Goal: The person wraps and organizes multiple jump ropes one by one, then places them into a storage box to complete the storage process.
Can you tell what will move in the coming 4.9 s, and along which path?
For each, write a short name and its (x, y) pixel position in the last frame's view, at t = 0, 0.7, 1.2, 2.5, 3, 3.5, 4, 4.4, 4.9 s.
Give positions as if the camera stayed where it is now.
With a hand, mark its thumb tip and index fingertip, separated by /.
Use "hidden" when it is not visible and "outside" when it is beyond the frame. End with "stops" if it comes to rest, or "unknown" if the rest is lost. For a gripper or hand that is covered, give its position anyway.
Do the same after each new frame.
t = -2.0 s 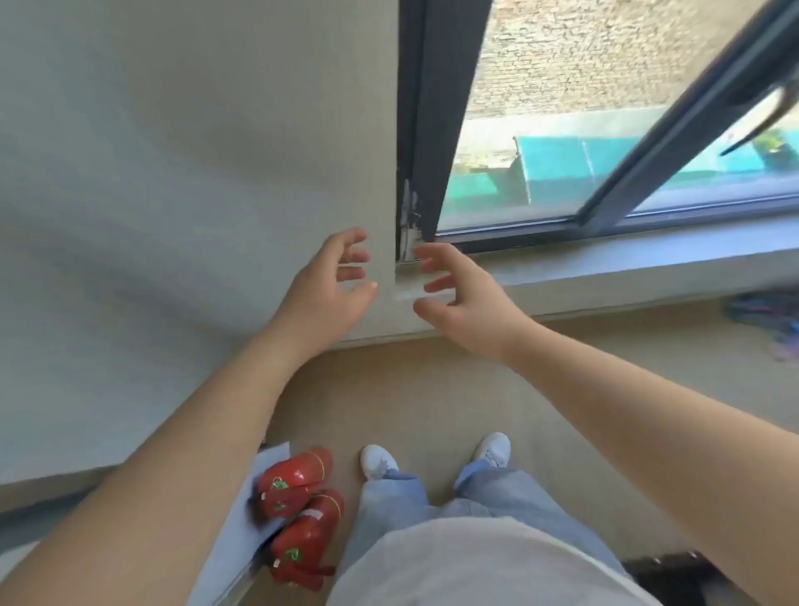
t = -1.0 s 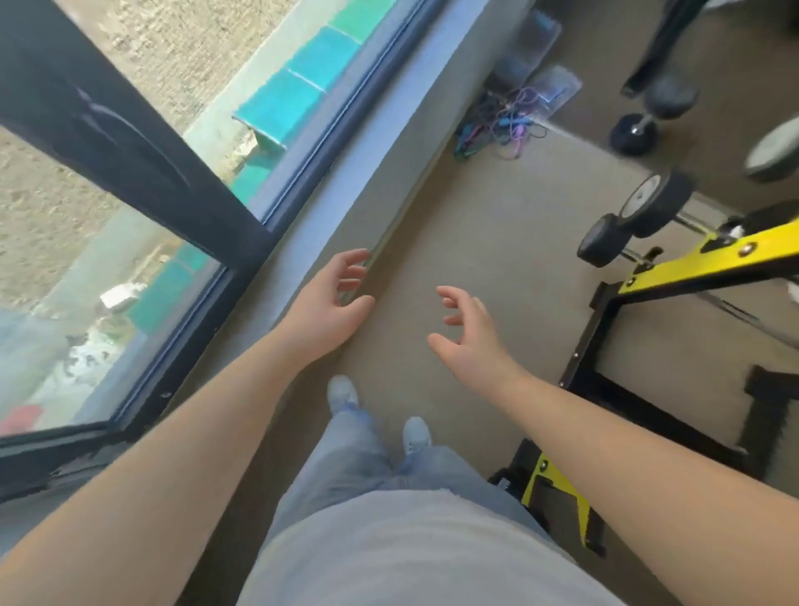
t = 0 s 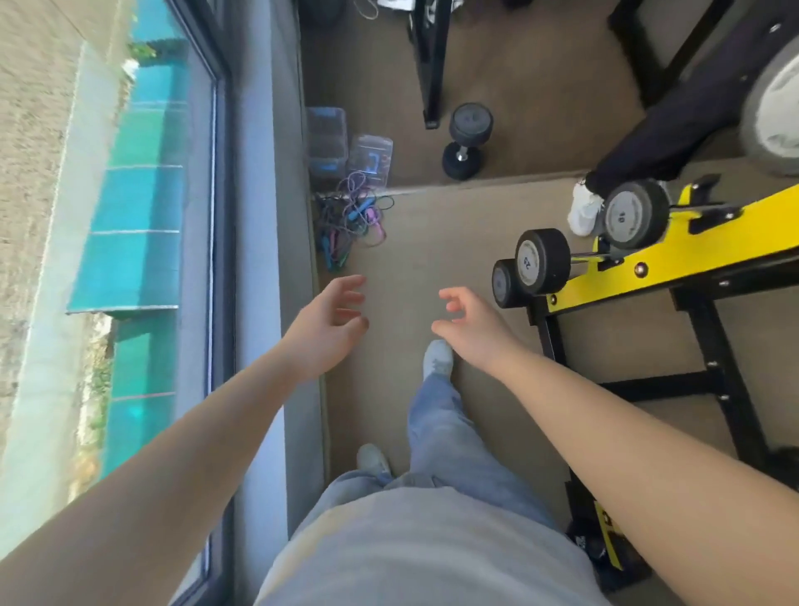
left hand: (358, 317)/(365, 279) (374, 85)/(373, 63) outside outside outside outside outside (361, 83)/(354, 87) (365, 174)/(360, 179)
right hand: (436, 319)/(441, 289) (446, 123)/(449, 112) (443, 8)/(450, 5) outside outside outside outside (359, 57)/(351, 67) (365, 170)/(358, 176)

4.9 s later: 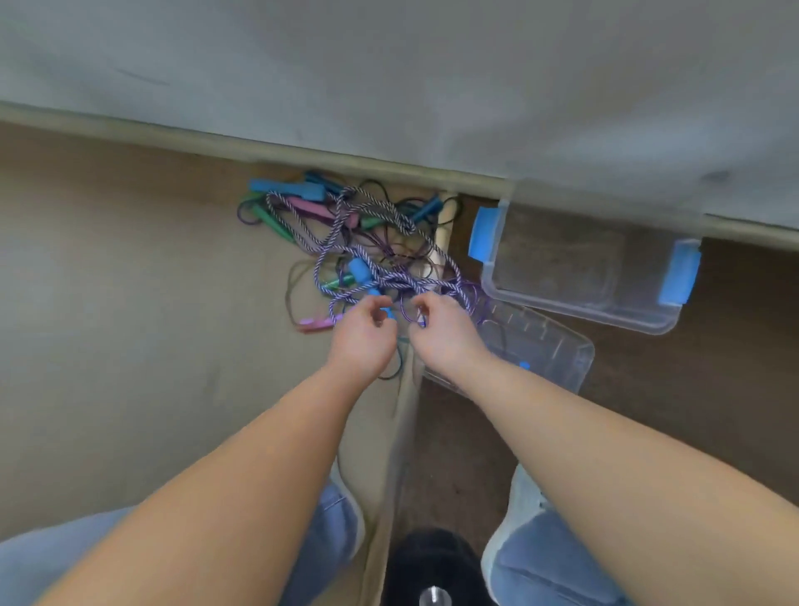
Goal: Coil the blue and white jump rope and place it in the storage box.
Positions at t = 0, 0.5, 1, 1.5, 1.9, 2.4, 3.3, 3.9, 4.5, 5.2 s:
blue and white striped jump rope with blue handles: (368, 250) (369, 242) (415, 249) (443, 223) (454, 284) (472, 326) (463, 305) (463, 321) (461, 307) (453, 304)
left hand: (387, 321)/(390, 303) (391, 301)/(397, 260) (409, 268)/(412, 255) (439, 285)/(427, 301) (500, 301)/(532, 299) (523, 372)/(513, 348) (425, 329)/(456, 310) (466, 366)/(452, 359) (481, 362)/(502, 370) (423, 315)/(404, 288)
right hand: (413, 325)/(412, 302) (410, 292)/(407, 295) (455, 243)/(447, 257) (519, 245)/(519, 233) (458, 431)/(447, 353) (488, 358)/(469, 379) (531, 321)/(506, 316) (514, 348)/(483, 359) (500, 360)/(459, 334) (545, 331)/(520, 293)

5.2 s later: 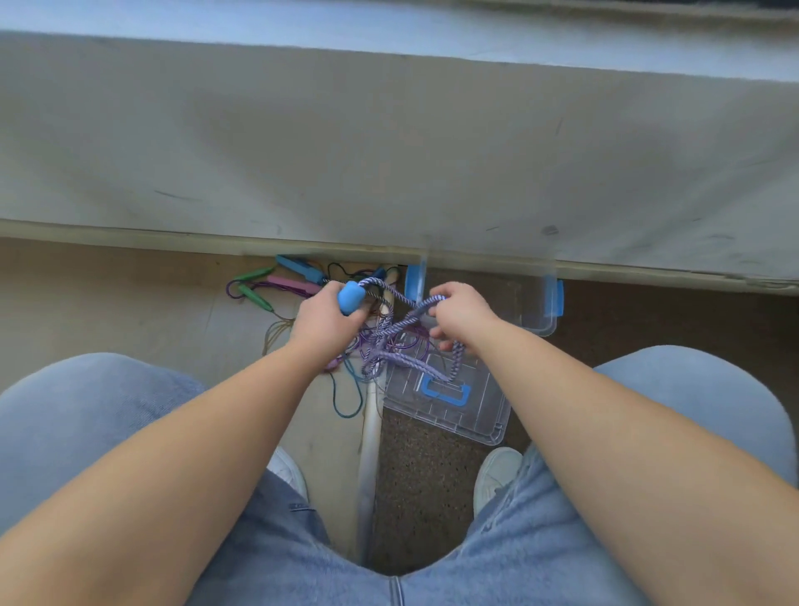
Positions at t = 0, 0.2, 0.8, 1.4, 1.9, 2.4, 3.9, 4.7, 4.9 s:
blue and white striped jump rope with blue handles: (397, 331) (388, 331) (383, 356) (375, 348) (376, 321) (394, 322) (396, 341) (393, 306) (403, 338)
left hand: (364, 306)/(351, 294) (336, 303)/(339, 277) (316, 285)/(319, 270) (308, 291)/(301, 280) (337, 307)/(337, 302) (370, 322)/(356, 327) (358, 317)/(379, 245) (396, 328)/(385, 331) (410, 352)/(381, 358)
right hand: (446, 309)/(429, 292) (430, 309)/(418, 302) (338, 285)/(340, 272) (327, 292)/(331, 290) (364, 274)/(359, 278) (405, 260)/(402, 268) (380, 306)/(385, 323) (400, 288)/(406, 303) (415, 339)/(430, 336)

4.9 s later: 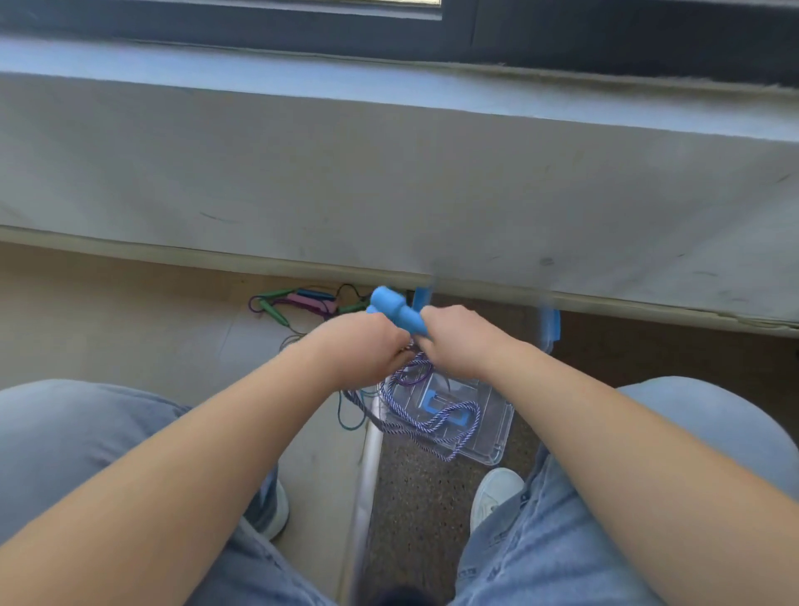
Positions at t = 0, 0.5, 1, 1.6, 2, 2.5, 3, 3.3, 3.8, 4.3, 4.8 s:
blue and white striped jump rope with blue handles: (407, 331) (376, 342) (404, 329) (378, 298) (414, 329) (405, 284) (383, 370) (397, 293) (378, 368) (425, 307) (381, 323)
left hand: (413, 343)/(387, 348) (371, 292)/(353, 324) (407, 346)/(371, 351) (358, 312)/(353, 323) (414, 333)/(371, 337) (384, 302)/(376, 330) (401, 313)/(350, 323) (372, 310)/(366, 338) (389, 296)/(338, 317) (419, 351)/(381, 363) (350, 325)/(349, 306)
right hand: (417, 334)/(431, 331) (392, 360)/(398, 354) (438, 336)/(428, 327) (388, 330)/(394, 325) (442, 347)/(436, 334) (423, 318)/(435, 320) (413, 380)/(423, 372) (401, 325)/(418, 329) (404, 384)/(419, 377) (450, 333)/(456, 330) (382, 369)/(393, 369)

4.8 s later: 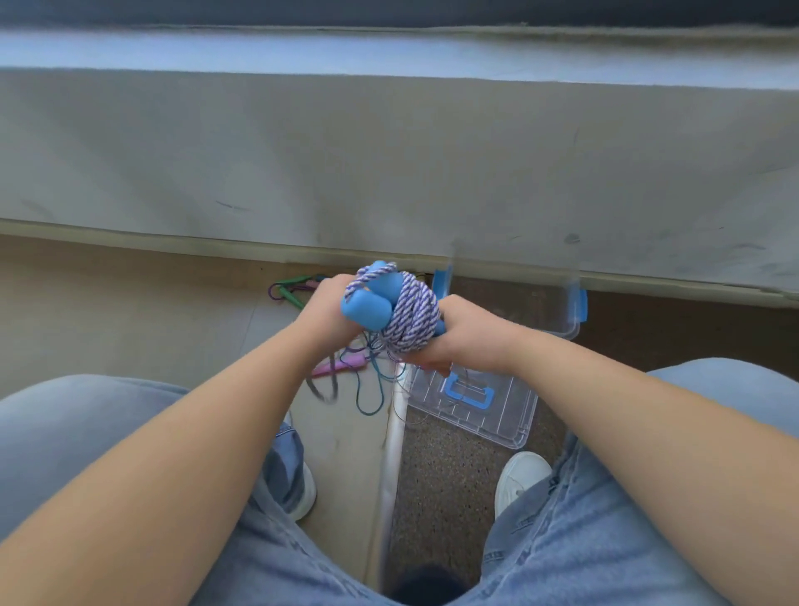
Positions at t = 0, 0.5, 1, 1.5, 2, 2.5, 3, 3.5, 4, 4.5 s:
blue and white striped jump rope with blue handles: (402, 310) (446, 288) (407, 346) (410, 319) (408, 302) (410, 289) (412, 300) (406, 313) (408, 297) (408, 293)
left hand: (370, 312)/(369, 293) (412, 311)/(412, 340) (406, 282)/(377, 301) (410, 292)/(409, 331) (404, 278)/(402, 279) (399, 273)/(399, 270) (414, 297)/(406, 286) (376, 299)/(384, 275) (405, 313)/(391, 271) (396, 294)/(388, 266)
right hand: (404, 357)/(416, 356) (468, 316)/(473, 312) (432, 355)/(440, 352) (448, 320)/(432, 300) (410, 291)/(396, 285) (406, 302)/(407, 284) (412, 311)/(414, 288) (415, 288)/(410, 302) (416, 287)/(411, 284) (423, 280)/(411, 267)

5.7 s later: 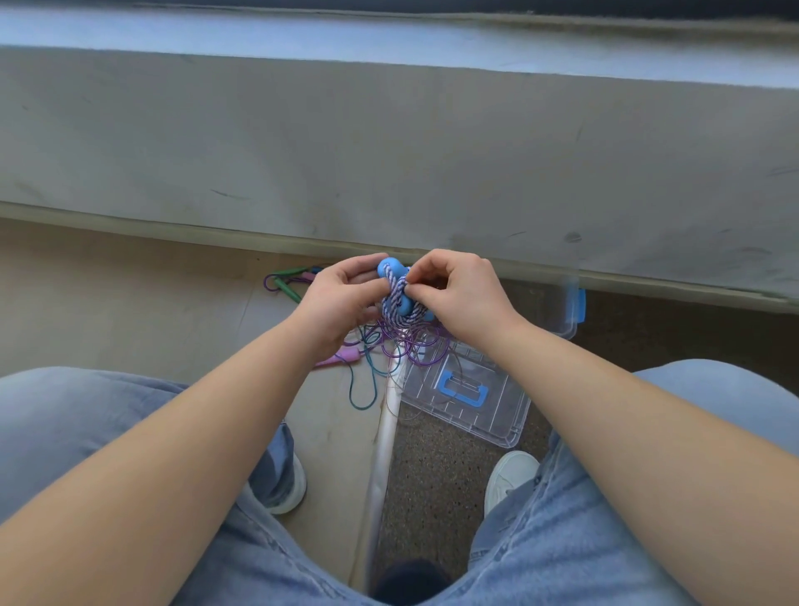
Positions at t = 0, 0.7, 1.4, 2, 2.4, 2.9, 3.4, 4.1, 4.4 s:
blue and white striped jump rope with blue handles: (399, 304) (394, 306) (398, 310) (409, 330) (417, 323) (421, 306) (417, 305) (429, 306) (428, 308)
left hand: (392, 286)/(390, 262) (385, 285)/(369, 274) (386, 289)/(393, 275) (388, 306)/(385, 298) (396, 298)/(387, 307) (407, 304)/(406, 293) (396, 282)/(413, 279) (411, 301)/(410, 286) (416, 298)/(408, 279)
right hand: (409, 287)/(407, 283) (390, 300)/(387, 274) (400, 298)/(399, 273) (401, 314)/(391, 281) (412, 334)/(389, 298) (415, 316)/(392, 285) (409, 324)/(394, 281) (418, 312)/(420, 278) (419, 318)/(417, 284)

